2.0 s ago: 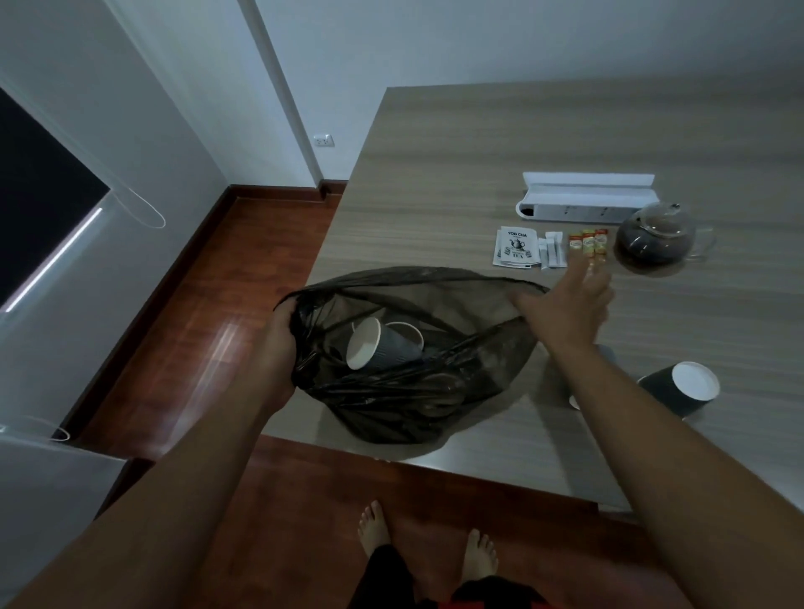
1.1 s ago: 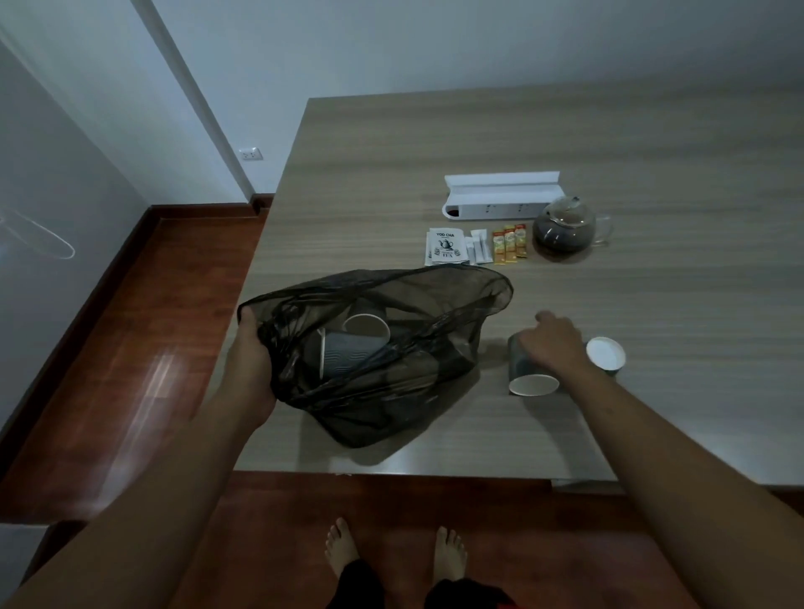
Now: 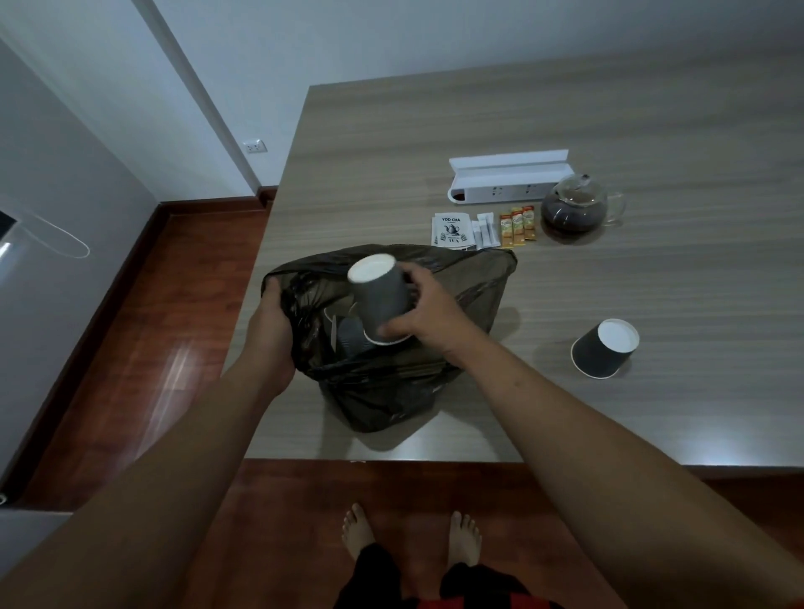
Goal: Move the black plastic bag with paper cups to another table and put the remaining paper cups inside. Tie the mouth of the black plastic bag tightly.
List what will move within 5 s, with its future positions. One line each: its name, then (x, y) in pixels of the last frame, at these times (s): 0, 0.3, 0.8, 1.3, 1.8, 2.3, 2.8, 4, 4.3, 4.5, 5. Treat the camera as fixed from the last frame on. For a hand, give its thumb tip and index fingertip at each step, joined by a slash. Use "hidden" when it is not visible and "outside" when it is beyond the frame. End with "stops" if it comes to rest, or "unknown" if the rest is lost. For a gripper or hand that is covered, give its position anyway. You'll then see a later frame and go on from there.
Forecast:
black plastic bag: (387, 342) (367, 337) (349, 354) (406, 330) (446, 337) (437, 335) (426, 336) (451, 311) (470, 341) (467, 330) (487, 341)
gray paper cup: (381, 299) (326, 313) (450, 306) (450, 306) (450, 306) (450, 306) hidden hidden hidden hidden hidden
gray paper cup: (604, 349) (604, 349) (604, 349) (604, 349) (605, 349) (583, 309) (398, 309) hidden hidden hidden hidden
left hand: (277, 275)/(317, 284) (262, 285)/(296, 292) (227, 301)/(255, 302) (293, 286)/(320, 288) (362, 285)/(373, 295) (343, 255)/(374, 278) (337, 271)/(343, 288) (296, 259)/(310, 265) (339, 292)/(349, 300) (329, 257)/(350, 242) (391, 252)/(398, 253)
right hand: (377, 338)/(387, 275) (341, 338)/(327, 282) (442, 306)/(475, 283) (530, 254)/(515, 261) (594, 344)/(618, 304) (592, 284)/(608, 286) (409, 316)/(426, 304) (641, 272)/(632, 278) (681, 324)/(659, 327) (674, 290)/(652, 289) (681, 246)/(681, 267)

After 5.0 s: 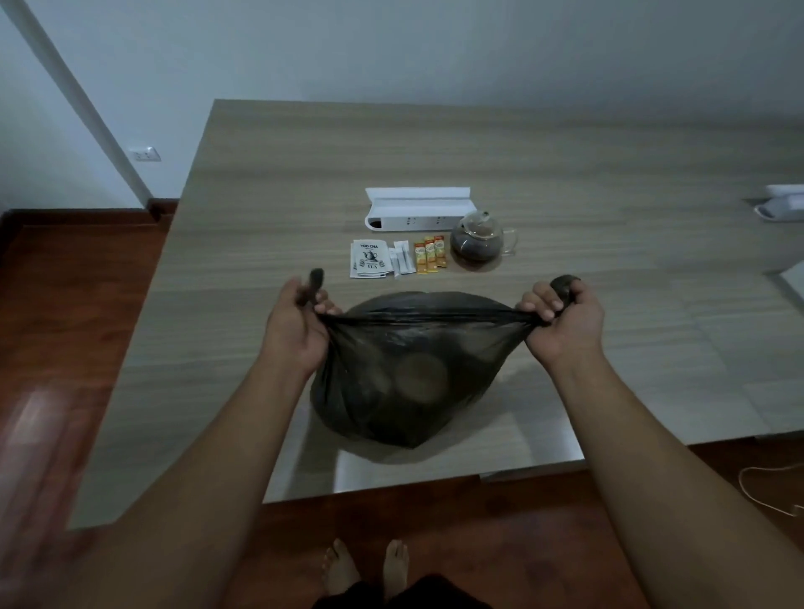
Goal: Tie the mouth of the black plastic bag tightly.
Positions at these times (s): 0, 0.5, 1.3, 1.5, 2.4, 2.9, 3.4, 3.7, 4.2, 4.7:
black plastic bag: (411, 367) (422, 371) (426, 372) (426, 376) (428, 382) (430, 384) (435, 382) (422, 386) (430, 381) (431, 379)
left hand: (314, 282)/(322, 283) (351, 328)/(326, 298) (327, 317)/(337, 316) (326, 314)/(337, 314) (405, 330)/(420, 329) (442, 334)/(440, 339) (421, 316)/(421, 332) (405, 307)/(407, 322) (417, 335)/(430, 332) (428, 337)/(411, 354)
right hand: (561, 279)/(563, 296) (537, 313)/(506, 304) (531, 319)/(536, 327) (519, 318)/(522, 325) (445, 344)/(459, 357) (444, 351)/(445, 357) (441, 318)/(444, 322) (444, 347)/(427, 334) (450, 342)/(439, 345) (454, 332)/(443, 333)

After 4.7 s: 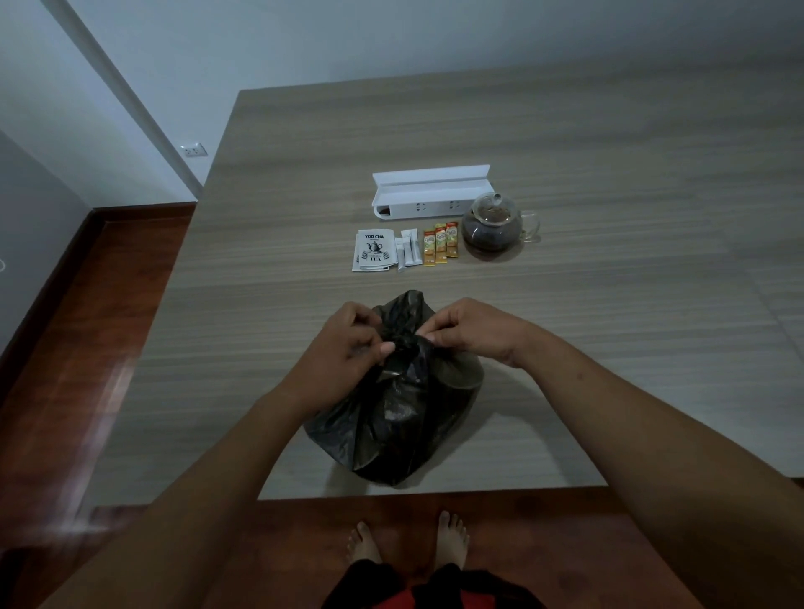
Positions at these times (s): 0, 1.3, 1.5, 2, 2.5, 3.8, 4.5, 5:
black plastic bag: (396, 394) (394, 389) (396, 391) (392, 393) (390, 393) (382, 392) (381, 391) (382, 384)
left hand: (392, 348)/(375, 365) (400, 333)/(406, 332) (391, 329)/(389, 328) (392, 330)/(393, 336) (402, 340)/(405, 336) (382, 315)/(393, 323) (387, 339)/(387, 315) (377, 349)/(395, 347)
right hand: (428, 342)/(415, 342) (462, 347)/(457, 331) (466, 344)/(458, 336) (459, 339)/(451, 331) (431, 319)/(425, 306) (407, 340)/(413, 331) (409, 340)/(394, 340) (416, 349)/(407, 350)

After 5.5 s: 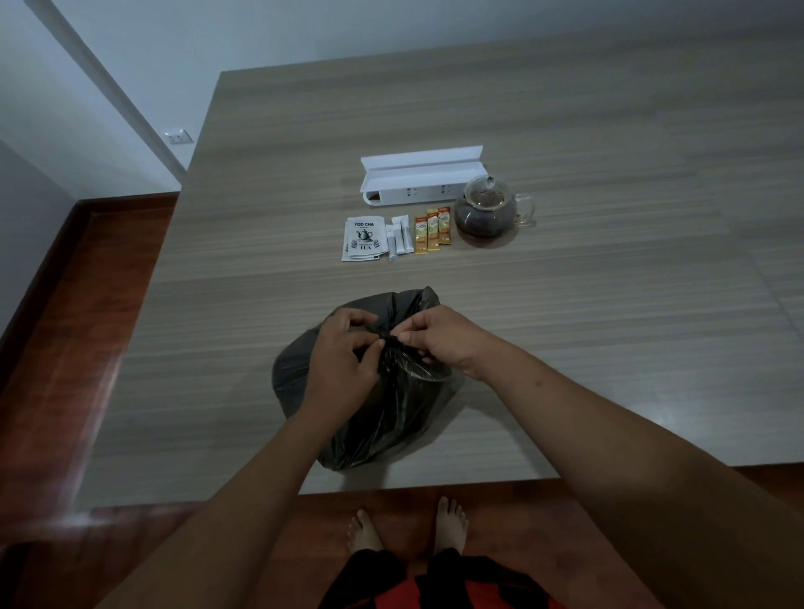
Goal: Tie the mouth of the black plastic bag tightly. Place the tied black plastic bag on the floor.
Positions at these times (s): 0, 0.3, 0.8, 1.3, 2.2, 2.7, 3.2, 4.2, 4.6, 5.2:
black plastic bag: (373, 379) (368, 378) (368, 379) (369, 387) (250, 424) outside outside hidden hidden hidden
left hand: (377, 343)/(380, 343) (365, 350)/(365, 353) (369, 346)/(370, 342) (384, 357)/(380, 338) (176, 385)/(181, 391) outside outside unknown
right hand: (402, 335)/(393, 336) (419, 332)/(411, 337) (425, 332)/(419, 339) (410, 362)/(423, 375) (241, 343)/(249, 361) outside outside unknown

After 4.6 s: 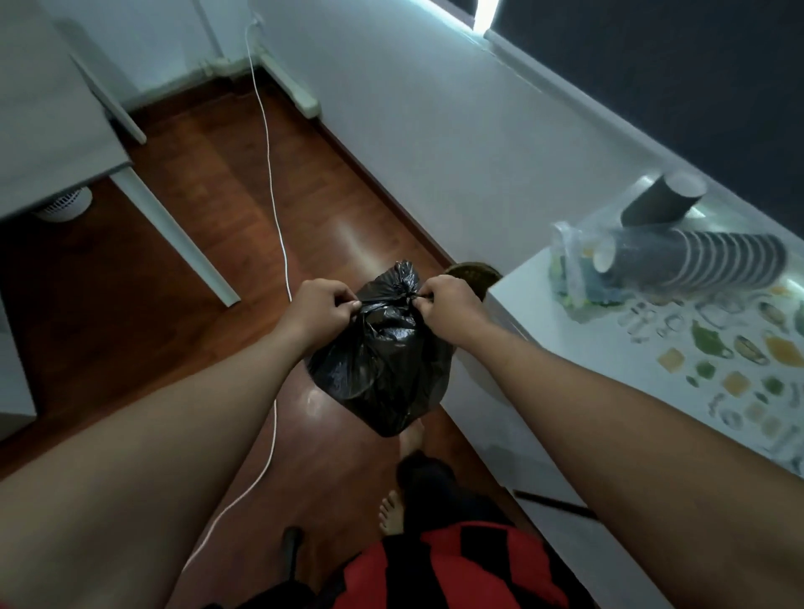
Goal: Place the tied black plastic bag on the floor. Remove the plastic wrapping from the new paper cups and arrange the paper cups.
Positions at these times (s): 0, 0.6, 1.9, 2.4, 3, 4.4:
black plastic bag: (383, 353) (361, 215) (394, 274) (393, 276) (393, 276) hidden
stack of gray paper cups in clear plastic wrapping: (678, 260) (678, 260) (678, 260) (678, 260) (678, 260) (718, 296)
left hand: (354, 296)/(355, 302) (349, 175)/(348, 180) (388, 262)/(386, 265) (378, 236)/(373, 243) (373, 146)/(372, 159) (693, 286)/(684, 296)
right hand: (414, 291)/(416, 298) (392, 177)/(394, 186) (406, 275)/(405, 282) (405, 240)/(412, 249) (428, 168)/(438, 185) (728, 283)/(696, 316)

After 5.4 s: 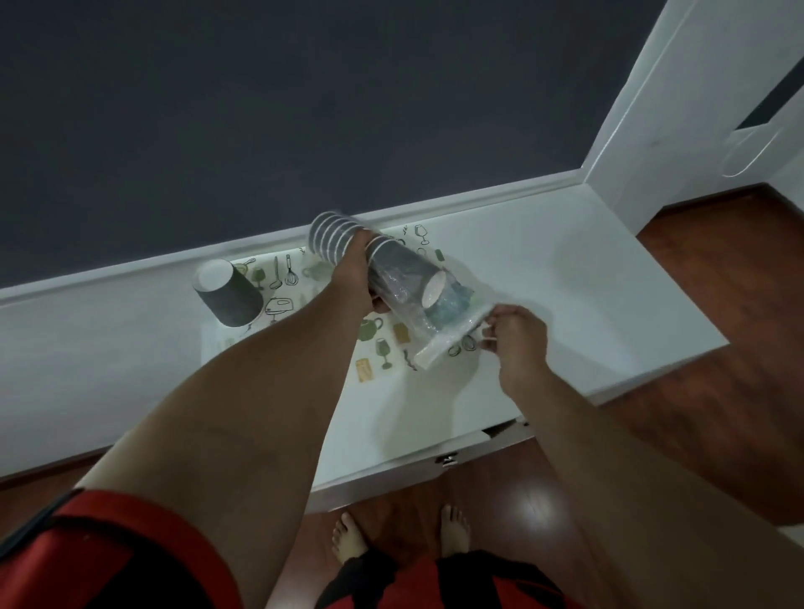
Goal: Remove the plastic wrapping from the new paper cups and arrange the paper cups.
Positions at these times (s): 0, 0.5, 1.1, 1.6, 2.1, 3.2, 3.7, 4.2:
stack of gray paper cups in clear plastic wrapping: (392, 276) (413, 251) (418, 236) (392, 209) (388, 207) (411, 217) (417, 242) (412, 253)
left hand: (385, 223)/(381, 259) (399, 212)/(384, 246) (423, 204)/(360, 203) (372, 139)/(366, 169) (331, 123)/(330, 155) (354, 148)/(356, 166) (350, 188)/(345, 197) (309, 203)/(320, 214)
right hand: (493, 329)/(479, 317) (498, 315)/(489, 297) (500, 276)/(480, 285) (462, 265)/(452, 273) (469, 281)/(461, 289) (474, 262)/(455, 264) (478, 263)/(462, 271) (473, 270)/(461, 281)

